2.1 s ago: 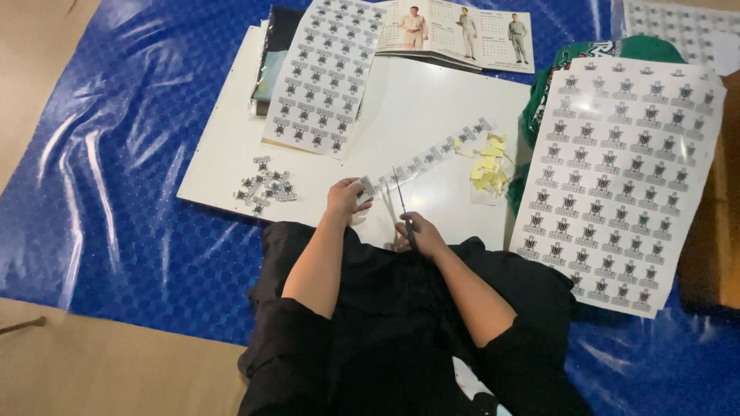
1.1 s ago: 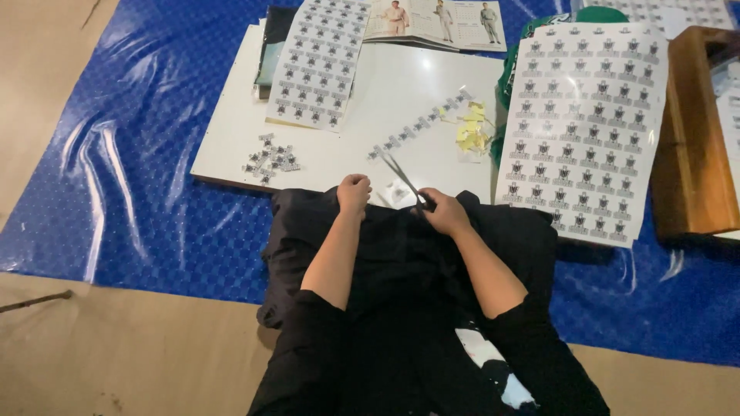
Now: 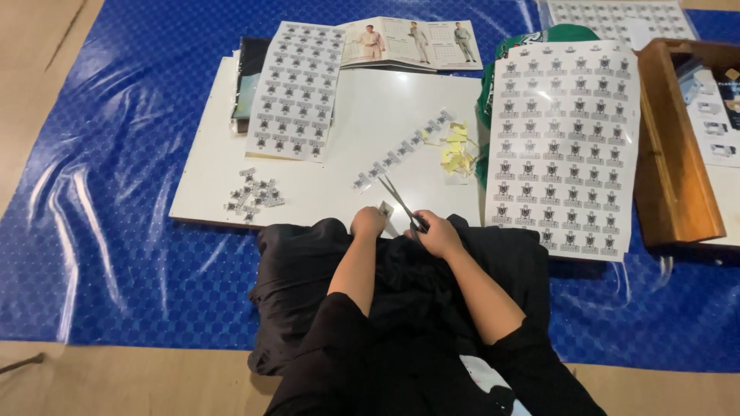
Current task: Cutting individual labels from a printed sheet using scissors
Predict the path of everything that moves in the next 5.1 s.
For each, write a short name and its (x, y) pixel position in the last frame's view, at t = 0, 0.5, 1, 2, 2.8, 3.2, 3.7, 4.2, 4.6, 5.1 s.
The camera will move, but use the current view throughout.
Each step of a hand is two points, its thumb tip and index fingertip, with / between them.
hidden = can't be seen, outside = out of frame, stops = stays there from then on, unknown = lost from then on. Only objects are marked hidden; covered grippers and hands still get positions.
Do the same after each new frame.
black-handled scissors: (407, 210) (394, 230) (400, 251) stops
small printed clear label: (385, 210) (359, 208) (365, 215) (370, 225) (372, 223) stops
left hand: (380, 217)/(376, 220) (359, 217)/(358, 217) (363, 219)/(364, 219) (381, 230)/(375, 226) (372, 224)/(373, 224) (369, 222)/(372, 223) (368, 217)/(371, 222) (371, 220)/(373, 220) (369, 224)/(367, 212) (364, 221)/(366, 214)
right hand: (404, 232)/(412, 216) (410, 253)/(407, 231) (395, 263)/(396, 253) stops

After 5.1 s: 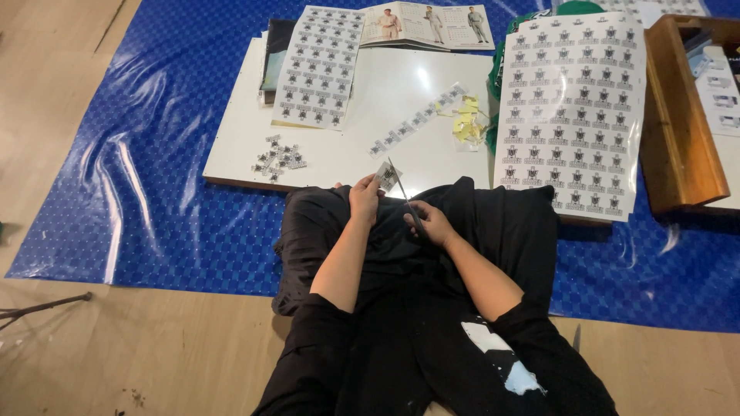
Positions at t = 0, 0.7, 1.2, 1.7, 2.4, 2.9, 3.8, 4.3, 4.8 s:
left hand: (377, 180)/(379, 174) (392, 192)/(391, 189) (380, 182)/(382, 181) (391, 188)/(388, 185) (382, 174)/(381, 176) (387, 176)/(385, 179) (392, 182)/(390, 183) stops

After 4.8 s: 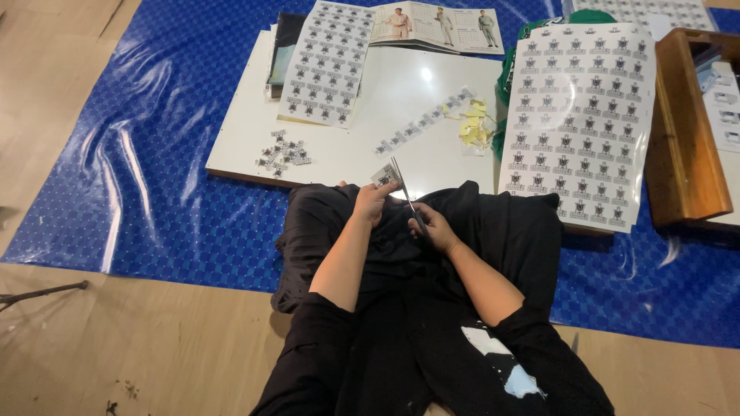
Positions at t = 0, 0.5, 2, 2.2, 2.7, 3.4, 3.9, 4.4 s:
black-handled scissors: (410, 203) (410, 203) (411, 203) (411, 203) (415, 202) (411, 182) (416, 185) (423, 181)
small printed clear label: (386, 178) (387, 177) (386, 177) (386, 177) (388, 178) (403, 208) (405, 208) (405, 189)
left hand: (399, 182)/(395, 185) (399, 185)/(395, 187) (397, 183)/(394, 181) (398, 183)/(395, 182) (393, 186)/(389, 183) (405, 214)/(407, 205) (406, 200)/(404, 193) (398, 192)/(398, 194)
right hand: (406, 220)/(404, 209) (407, 219)/(405, 208) (406, 218)/(403, 207) (405, 219)/(403, 207) (408, 215)/(409, 202) (402, 200)/(409, 180) (408, 209)/(413, 190) (406, 201)/(416, 186)

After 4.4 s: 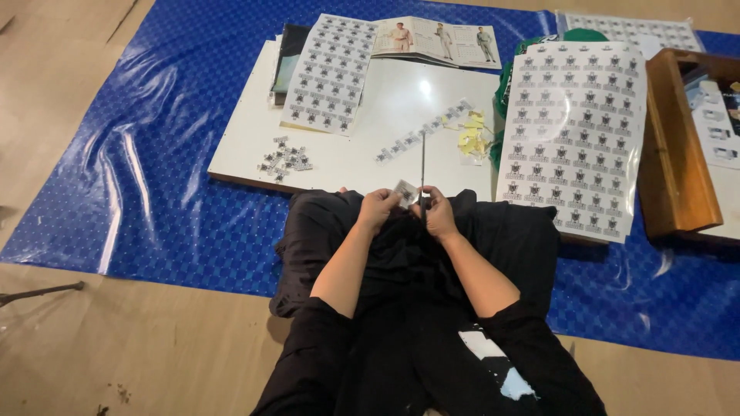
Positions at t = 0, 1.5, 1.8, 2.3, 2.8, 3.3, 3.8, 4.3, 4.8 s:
black-handled scissors: (423, 186) (410, 210) stops
small printed clear label: (406, 194) (396, 179) stops
left hand: (399, 197)/(399, 199) (391, 189)/(387, 185) (389, 189)/(385, 183) (391, 191)/(386, 186) stops
right hand: (407, 205)/(417, 190) (406, 221)/(401, 216) stops

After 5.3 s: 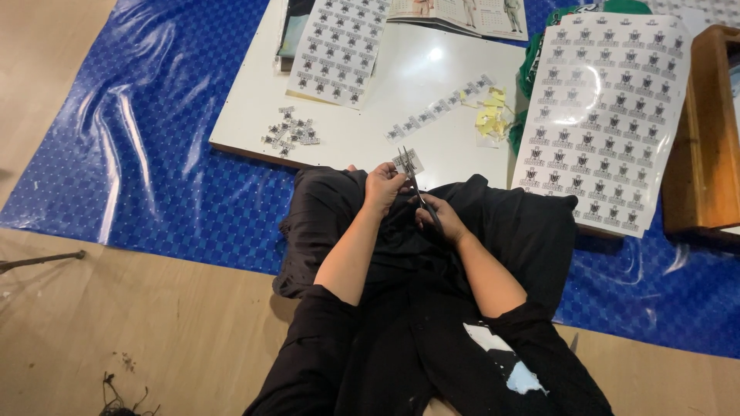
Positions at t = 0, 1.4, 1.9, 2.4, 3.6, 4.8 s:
black-handled scissors: (419, 194) (421, 192) (421, 192) (420, 193) (441, 201) (438, 198)
right hand: (413, 209)/(408, 199) (414, 207)/(408, 197) (413, 208)/(408, 197) (415, 208)/(410, 198) (453, 210)/(444, 220) (440, 208)/(434, 214)

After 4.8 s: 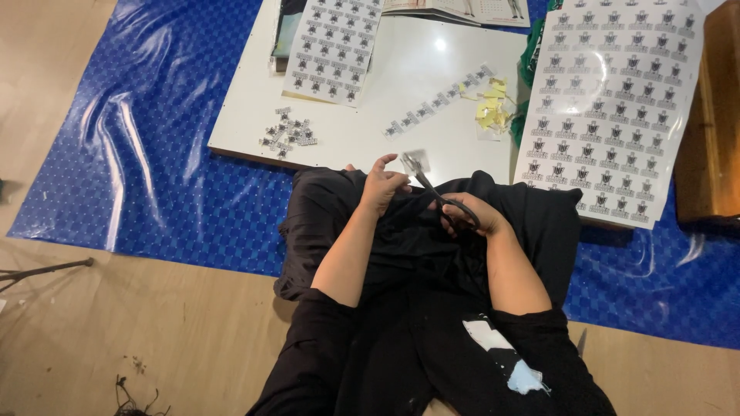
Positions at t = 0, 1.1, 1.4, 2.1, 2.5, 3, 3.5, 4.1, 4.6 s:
black-handled scissors: (437, 195) (455, 154) (460, 152) (445, 148) (439, 151) (447, 141) (445, 140) (419, 153) (418, 154)
small printed clear label: (416, 162) hidden hidden (415, 168) (424, 172) (427, 158) (421, 151) (393, 131) (395, 130)
left hand: (407, 179)/(396, 159) (394, 178)/(391, 181) (395, 177)/(394, 181) (403, 167)/(408, 160) (415, 168)/(418, 152) (423, 162)/(424, 161) (427, 155)/(425, 157) (399, 136)/(396, 139) (404, 135)/(401, 139)
right hand: (439, 206)/(434, 211) (450, 177)/(458, 161) (453, 175)/(461, 158) (429, 166)/(435, 149) (425, 169)/(430, 152) (431, 158)/(437, 145) (429, 157)/(434, 144) (414, 169)/(412, 164) (413, 173)/(411, 164)

